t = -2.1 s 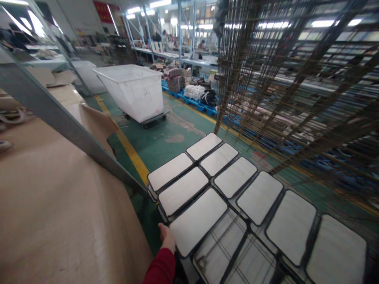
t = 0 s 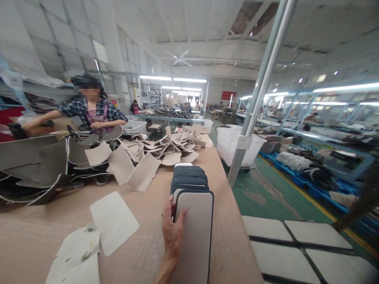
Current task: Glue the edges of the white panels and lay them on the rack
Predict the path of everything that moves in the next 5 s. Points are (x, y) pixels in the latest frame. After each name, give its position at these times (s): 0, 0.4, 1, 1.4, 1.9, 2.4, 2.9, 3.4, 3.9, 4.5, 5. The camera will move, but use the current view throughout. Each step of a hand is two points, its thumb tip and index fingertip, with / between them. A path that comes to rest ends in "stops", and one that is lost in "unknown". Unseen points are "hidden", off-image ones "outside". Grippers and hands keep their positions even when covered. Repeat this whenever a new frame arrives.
white panel with dark border: (194, 237) (252, 268) outside hidden hidden hidden hidden outside outside outside outside
left hand: (184, 206)/(175, 198) (238, 235)/(236, 233) unknown

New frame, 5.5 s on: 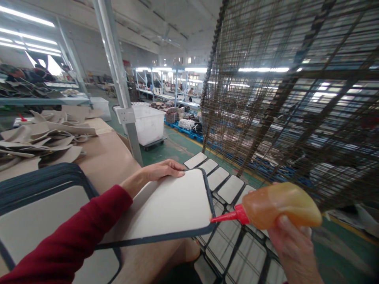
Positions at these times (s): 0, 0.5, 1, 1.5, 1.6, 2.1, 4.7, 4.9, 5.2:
white panel with dark border: (157, 210) (159, 210) (165, 208) (162, 211) (162, 211) (161, 213) (172, 196) (172, 195) (170, 193)
glue bottle with red nozzle: (277, 207) (279, 208) (267, 193) (257, 188) (255, 188) (247, 188) hidden (245, 202) (245, 203)
left hand: (185, 176)/(191, 179) (183, 168)/(186, 169) (180, 167)/(181, 168) (176, 167)/(175, 169) (175, 167)/(174, 169) (173, 167)/(170, 169) (172, 153)/(177, 154) (172, 151)/(176, 153) (168, 152)/(173, 153)
right hand: (272, 210)/(274, 197) (269, 208)/(281, 205) (263, 191)/(271, 187) (254, 187)/(264, 180) (253, 186)/(262, 179) (245, 188)/(253, 180) unknown

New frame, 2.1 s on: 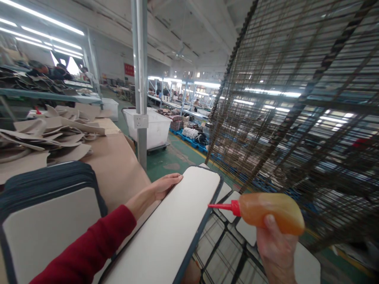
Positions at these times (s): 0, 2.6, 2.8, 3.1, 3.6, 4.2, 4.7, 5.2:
white panel with dark border: (172, 227) (180, 209) (179, 208) (178, 205) (176, 200) (176, 191) (181, 187) (184, 186)
glue bottle with red nozzle: (268, 212) hidden (263, 226) (261, 227) (259, 228) (265, 236) (269, 243) (264, 242)
left hand: (186, 178)/(182, 180) (184, 163)/(188, 164) (183, 161)/(187, 163) (180, 162)/(184, 163) (173, 162)/(178, 162) (165, 161)/(168, 161) (161, 165)/(164, 164) (162, 165)/(165, 164)

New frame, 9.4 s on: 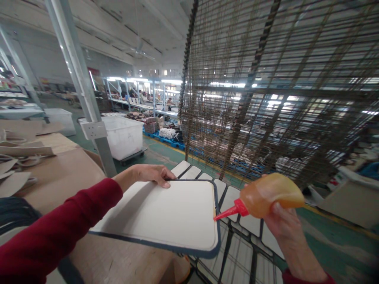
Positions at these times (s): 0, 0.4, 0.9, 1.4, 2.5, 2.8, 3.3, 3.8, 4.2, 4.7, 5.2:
white panel with dark border: (163, 215) (163, 215) (161, 210) (161, 206) (166, 213) (167, 214) (165, 216) (166, 215) (168, 213) (173, 208) (174, 203)
glue bottle with red nozzle: (268, 196) (271, 201) (271, 204) (274, 206) (266, 208) (260, 206) (247, 205) (245, 206) (242, 208) (242, 212) (241, 217)
left hand: (171, 189)/(180, 191) (170, 189)/(179, 192) (170, 187)/(178, 189) (168, 184)/(176, 187) (170, 188)/(176, 188) (169, 188)/(174, 188) (167, 187)/(172, 187) (167, 184)/(172, 184) (170, 181)/(173, 182) (173, 178)/(174, 179) (174, 175)/(174, 176)
right hand: (274, 200)/(273, 182) (276, 205)/(271, 179) (274, 209)/(269, 185) (274, 209)/(281, 192) (260, 204)/(272, 203) (253, 204)/(264, 200) (242, 203)/(255, 198) (236, 208)/(248, 204) (238, 208)/(246, 202) (239, 213)/(247, 201) (237, 219)/(244, 206)

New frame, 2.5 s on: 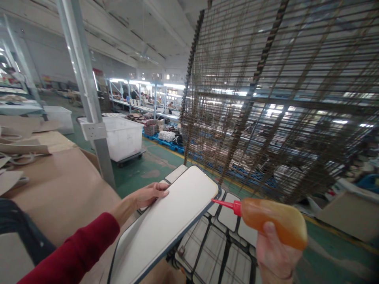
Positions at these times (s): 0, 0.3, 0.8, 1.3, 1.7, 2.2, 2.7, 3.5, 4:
white panel with dark border: (165, 222) (166, 223) (163, 225) (164, 224) (167, 222) (172, 217) (173, 211) (173, 199) (165, 209)
glue bottle with red nozzle: (271, 221) (264, 218) (251, 217) (248, 218) (246, 221) (245, 224) (244, 230) (234, 240) (266, 215)
left hand: (170, 195)/(176, 195) (169, 195)/(174, 195) (167, 194)/(172, 194) (167, 191)/(171, 191) (171, 188)/(173, 188) (173, 184)/(174, 186) (175, 181)/(174, 182) (172, 175)/(169, 177) (168, 179)/(168, 180)
right hand: (264, 216)/(277, 216) (256, 216)/(267, 212) (246, 215)/(258, 210) (239, 220)/(250, 215) (241, 220)/(249, 213) (242, 225)/(250, 213) (240, 232)/(247, 218) (230, 243)/(239, 222) (279, 209)/(267, 203)

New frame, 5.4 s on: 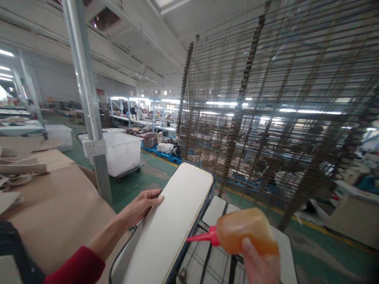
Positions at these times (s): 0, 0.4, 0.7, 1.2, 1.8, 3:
white panel with dark border: (166, 229) (171, 238) (164, 238) (164, 236) (163, 236) (191, 242)
glue bottle with red nozzle: (245, 232) (226, 205) (227, 206) (203, 241) (212, 223) (222, 239)
left hand: (167, 200)/(173, 196) (171, 206)/(172, 204) (167, 205)/(170, 202) (168, 204)/(167, 204) (170, 204)/(170, 203) (194, 210)/(189, 208)
right hand: (245, 236)/(252, 225) (225, 204)/(238, 195) (224, 204)/(234, 198) (200, 238)/(218, 223) (209, 225)/(226, 213) (223, 235)/(233, 221)

